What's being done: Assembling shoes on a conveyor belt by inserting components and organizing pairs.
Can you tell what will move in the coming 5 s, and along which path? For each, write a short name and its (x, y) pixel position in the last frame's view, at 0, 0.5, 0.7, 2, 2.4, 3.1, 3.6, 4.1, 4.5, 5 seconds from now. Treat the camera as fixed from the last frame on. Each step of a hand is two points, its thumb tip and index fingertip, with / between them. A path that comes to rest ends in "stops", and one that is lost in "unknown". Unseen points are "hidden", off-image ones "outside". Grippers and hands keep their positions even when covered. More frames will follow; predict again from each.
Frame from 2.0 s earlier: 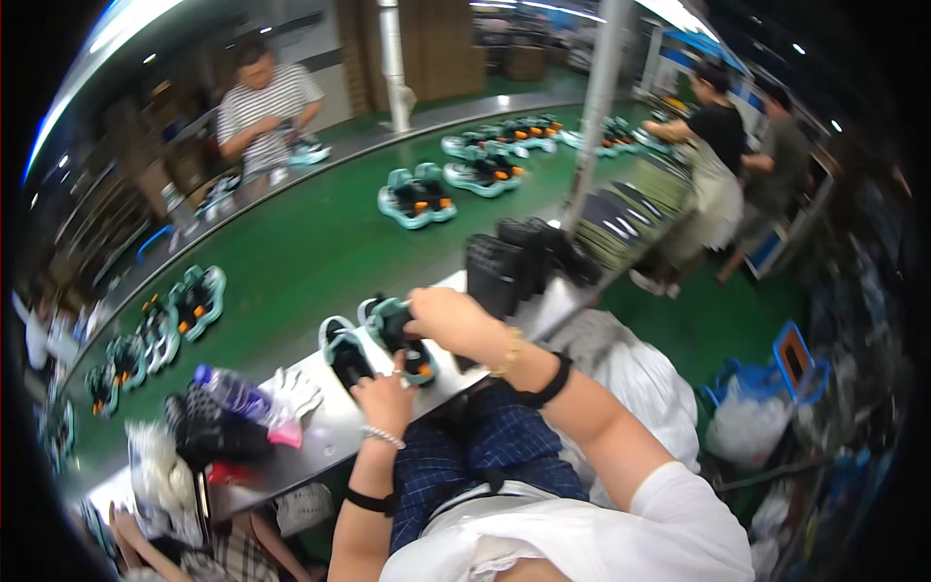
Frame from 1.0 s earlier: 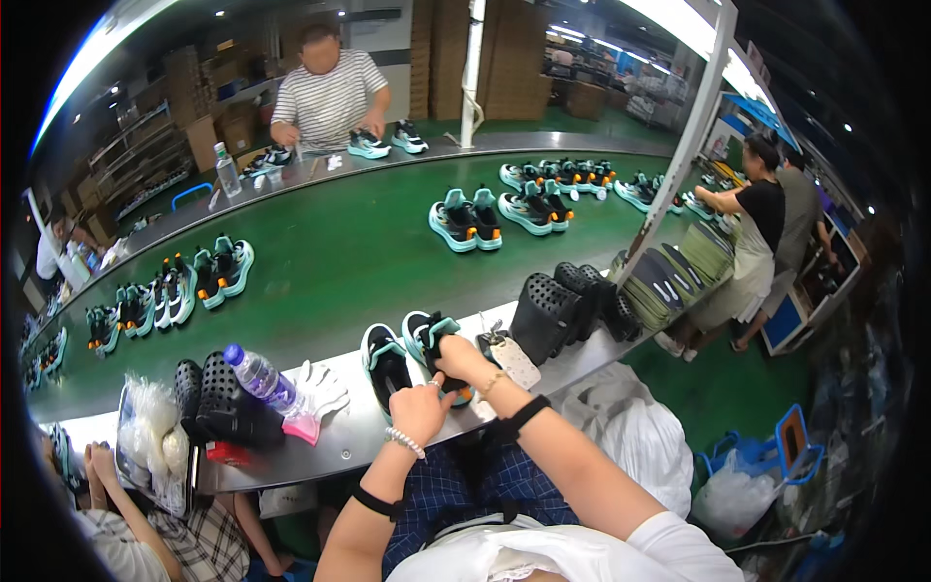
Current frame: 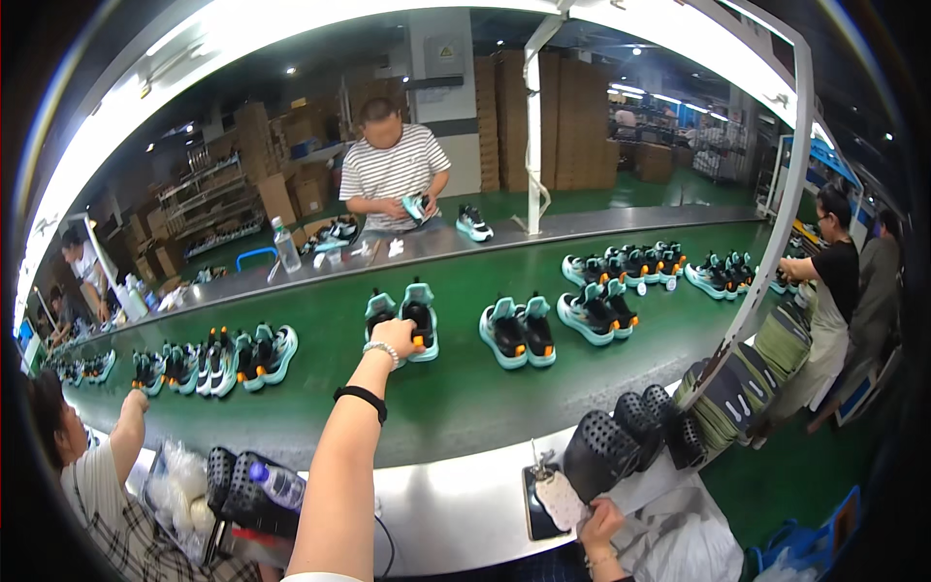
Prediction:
black and mint sneaker: (380, 319) (351, 347) stops
black and mint sneaker: (419, 319) (406, 335) (381, 338) stops
black and mint sneaker: (503, 335) (503, 335) (503, 335) (437, 466) (451, 481) (445, 505) (440, 484) (432, 490) (436, 488) (420, 489)
black and mint sneaker: (537, 332) (537, 332) (537, 332) (537, 332) (537, 332) (537, 332) (537, 332) (537, 332) (537, 332) (490, 451)
black perforated shoe insert: hidden hidden hidden (642, 419) (617, 435) (468, 518) hidden hidden hidden hidden
black perforated shoe insert: hidden hidden hidden hidden hidden hidden hidden (651, 438) (645, 415) (537, 468)
left hand: (423, 353)/(410, 336) (414, 329)/(411, 309) (502, 338)/(502, 309) (484, 516)/(450, 479) (467, 521)/(459, 514) (435, 471)/(425, 459) (436, 470)/(437, 473) (412, 466)/(411, 457) (438, 492)/(416, 461) (496, 504)/(486, 481)
right hand: (601, 503)/(591, 506) (597, 503)/(589, 505) (597, 502)/(593, 502) (646, 434)/(661, 429) (620, 445)/(651, 437) (480, 512)/(517, 515) (445, 483)/(453, 486) (541, 477)/(550, 451) (641, 429)/(660, 409) (557, 479)/(579, 457)

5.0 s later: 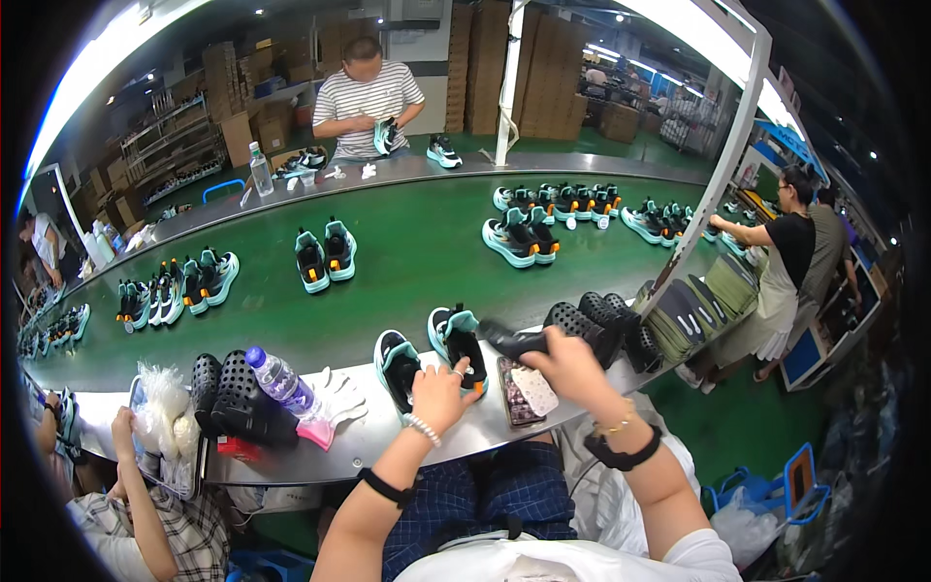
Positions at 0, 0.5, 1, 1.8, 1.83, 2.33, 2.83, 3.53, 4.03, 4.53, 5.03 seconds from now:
black and mint sneaker: (399, 370) (399, 370) (392, 367) (370, 230) (369, 228) (345, 250) stops
black and mint sneaker: (460, 349) (458, 343) (441, 353) (404, 231) (401, 230) (381, 250) stops
black and mint sneaker: (509, 242) (509, 242) (509, 242) (509, 242) (509, 242) (509, 242) (506, 235) (442, 366) (437, 389) (432, 388) (428, 380)
black and mint sneaker: (540, 236) (540, 236) (540, 236) (540, 236) (540, 236) (540, 236) (532, 235) (479, 363) stops
black perforated shoe insert: hidden hidden hidden hidden hidden (583, 328) (583, 328) (583, 328) (589, 309) (435, 392) hidden
left hand: (470, 391)/(461, 368) (466, 387)/(455, 387) (446, 387)/(438, 377) (403, 263)/(400, 249) (393, 255)/(391, 241) (436, 233)/(444, 219) (523, 269)/(512, 258) (468, 420)/(463, 398) (428, 386)/(406, 373) (416, 366)/(417, 378) (415, 372)/(416, 377)
right hand: (530, 354)/(548, 337) (461, 351)/(464, 352) (474, 320)/(470, 320) (565, 395)/(559, 400) (562, 396)/(556, 401) (567, 399)/(562, 401) (564, 399)/(561, 399) (608, 346)/(613, 348) (589, 323)/(615, 321) (427, 384)/(446, 383) (425, 382)/(432, 379)

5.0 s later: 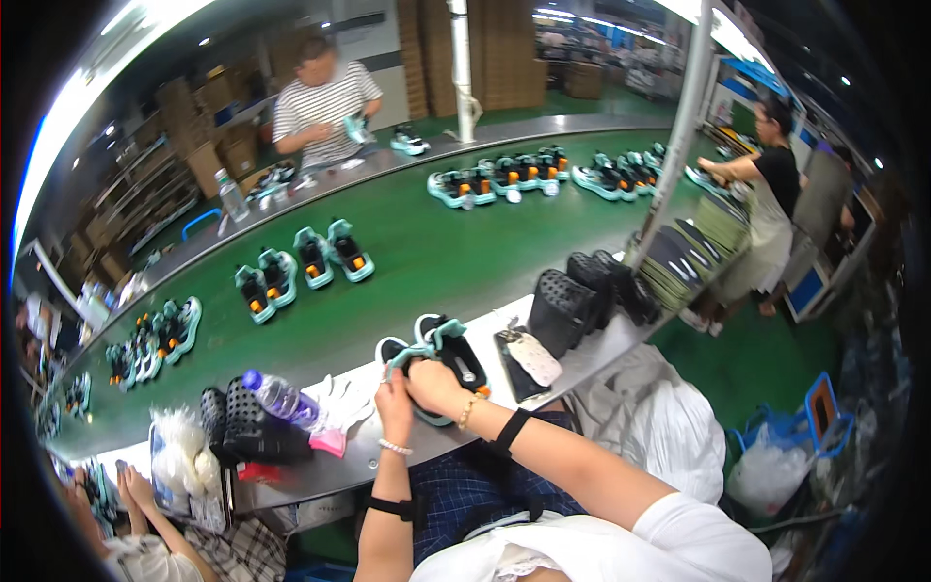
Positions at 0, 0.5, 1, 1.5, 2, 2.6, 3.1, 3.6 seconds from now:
black and mint sneaker: (407, 375) (419, 382) (407, 362) (407, 362) (407, 362) (386, 257) (346, 239) (368, 231)
black and mint sneaker: (457, 354) (457, 354) (457, 354) (450, 355) (451, 350) (426, 252) (374, 234) (391, 223)
black perforated shoe insert: (589, 274) (587, 273) (594, 249) (458, 352) hidden hidden hidden hidden
left hand: (395, 369)/(399, 375) (418, 379)/(398, 360) (450, 381)/(430, 345) (469, 396)/(459, 379) (474, 393)/(458, 380) (437, 294)/(425, 283) (374, 267)/(363, 254) (481, 332)/(466, 303)
right hand: (406, 378)/(414, 373) (587, 276)/(604, 258) (596, 269)/(615, 249) (453, 362)/(468, 354) (455, 356)/(457, 347) (582, 366)/(576, 368) (573, 377)/(572, 379) (536, 383)/(556, 362)

